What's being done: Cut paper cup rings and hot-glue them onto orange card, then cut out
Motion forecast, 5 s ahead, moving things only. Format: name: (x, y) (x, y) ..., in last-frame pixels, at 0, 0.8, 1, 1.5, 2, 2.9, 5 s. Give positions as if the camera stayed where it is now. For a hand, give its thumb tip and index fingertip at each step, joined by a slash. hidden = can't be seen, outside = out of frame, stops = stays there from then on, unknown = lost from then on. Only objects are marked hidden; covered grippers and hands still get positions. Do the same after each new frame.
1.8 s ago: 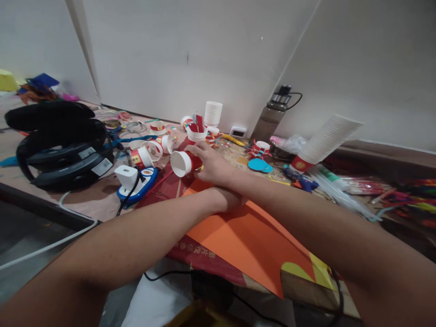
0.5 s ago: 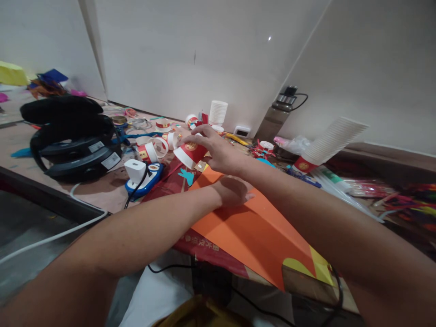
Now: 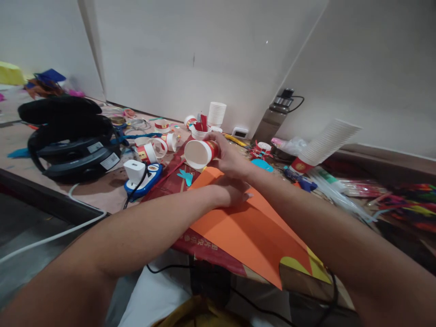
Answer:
red and white paper cup: (201, 153) (268, 147) (264, 160) (259, 172) (255, 167) (251, 166) (252, 153)
scissors with yellow and red handles: hidden (391, 255) (391, 255) (391, 255) (391, 255) (391, 255) (329, 169)
left hand: (252, 194)/(250, 182) (244, 181)/(245, 182) (243, 176)/(248, 173) (263, 187)/(260, 156) (264, 175)/(258, 161) (251, 162)/(243, 166) (246, 158)/(238, 152)
right hand: (205, 164)/(202, 141) (257, 154)/(271, 144) (255, 171)/(272, 154) (251, 182)/(266, 161) (247, 180)/(250, 166) (338, 185)/(337, 189) (312, 185)/(320, 156)

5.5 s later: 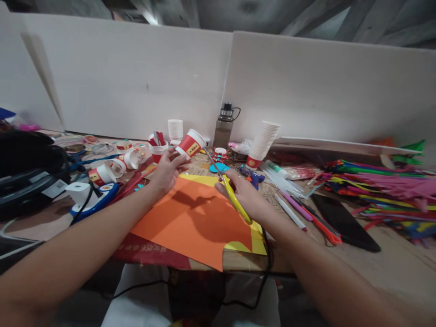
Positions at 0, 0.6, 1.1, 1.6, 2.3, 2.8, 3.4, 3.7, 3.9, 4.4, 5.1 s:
right hand: (215, 186)/(219, 184) (213, 189)/(217, 190) (214, 186)/(219, 190) (215, 186)/(220, 192) stops

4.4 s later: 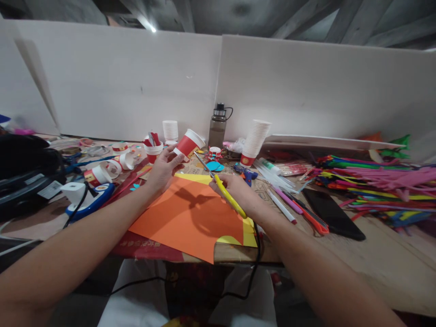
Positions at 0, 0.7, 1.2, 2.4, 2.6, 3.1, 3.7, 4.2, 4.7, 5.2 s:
red and white paper cup: (188, 144) (186, 143) (188, 144) (195, 150) (195, 151) (198, 152) stops
left hand: (185, 155)/(180, 145) (185, 154)/(178, 142) (187, 156)/(180, 144) (189, 156)/(190, 155) (188, 156)/(189, 154) (192, 159)/(194, 152) (189, 153)/(194, 157) (194, 156)/(197, 156) (197, 159)/(198, 153) (189, 150)/(196, 153)

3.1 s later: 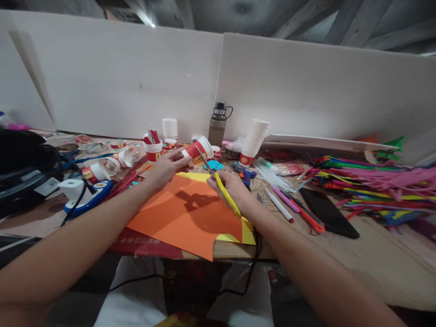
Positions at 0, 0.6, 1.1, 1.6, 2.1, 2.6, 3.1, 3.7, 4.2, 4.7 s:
left hand: (192, 158)/(194, 151) (189, 151)/(194, 156) (194, 155)/(196, 154) (197, 158)/(198, 152) (189, 148)/(196, 151) (196, 152)/(199, 152) (189, 149)/(194, 152) (192, 151)/(198, 155) stops

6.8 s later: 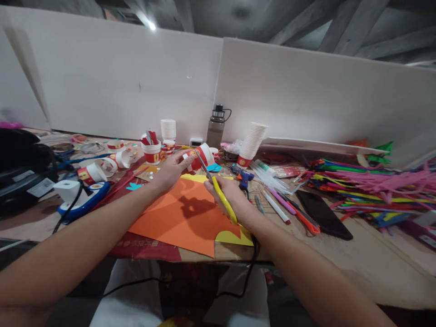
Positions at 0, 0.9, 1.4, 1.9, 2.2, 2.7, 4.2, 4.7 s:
red and white paper cup: (200, 158) (198, 157) (197, 154) (198, 154) (197, 152) (198, 155) (172, 183) (172, 183)
scissors with yellow and red handles: (215, 184) (215, 186) (216, 184) (217, 185) (216, 183) (216, 184) (225, 180) (224, 179)
paper cup ring with white rim: hidden hidden hidden hidden hidden hidden (202, 166) (183, 130)
left hand: (195, 156)/(199, 151) (192, 154)/(197, 153) (195, 157)/(197, 148) (193, 153)/(195, 149) (196, 157)/(197, 150) (195, 161)/(195, 148) (199, 171)/(200, 167) (177, 136)/(176, 136)
right hand: (204, 184)/(208, 189) (206, 185)/(210, 189) (206, 184)/(209, 188) (206, 185)/(210, 189) (207, 185)/(211, 188) (205, 183)/(210, 188) (212, 177)/(215, 182) unknown

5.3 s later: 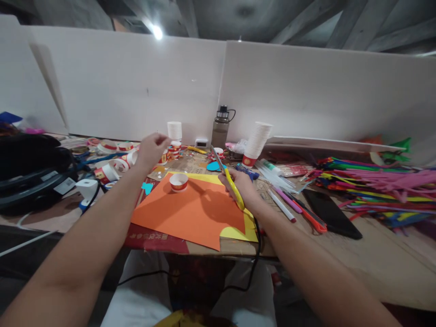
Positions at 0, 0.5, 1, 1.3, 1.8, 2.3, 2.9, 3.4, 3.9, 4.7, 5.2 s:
red and white paper cup: (179, 183) (187, 173) (190, 146) (187, 145) (192, 144) (194, 144) (195, 146) (195, 146) (196, 144) (194, 146) (194, 147)
scissors with yellow and red handles: (228, 177) (234, 173) (226, 175) (224, 180) (223, 183) stops
left hand: (169, 143)/(169, 142) (188, 182)/(194, 171) (189, 146)/(190, 148) (192, 147)/(189, 141) (198, 153)/(192, 134) (196, 149)/(193, 136) (196, 148)/(193, 136) (196, 150)/(194, 137) (198, 152)/(193, 134) (193, 143)/(194, 144) (194, 144)/(195, 141)
right hand: (218, 177)/(221, 180) (224, 176)/(223, 165) (218, 175)/(220, 170) (215, 179)/(219, 180) (211, 183)/(217, 187) (211, 183)/(218, 188) stops

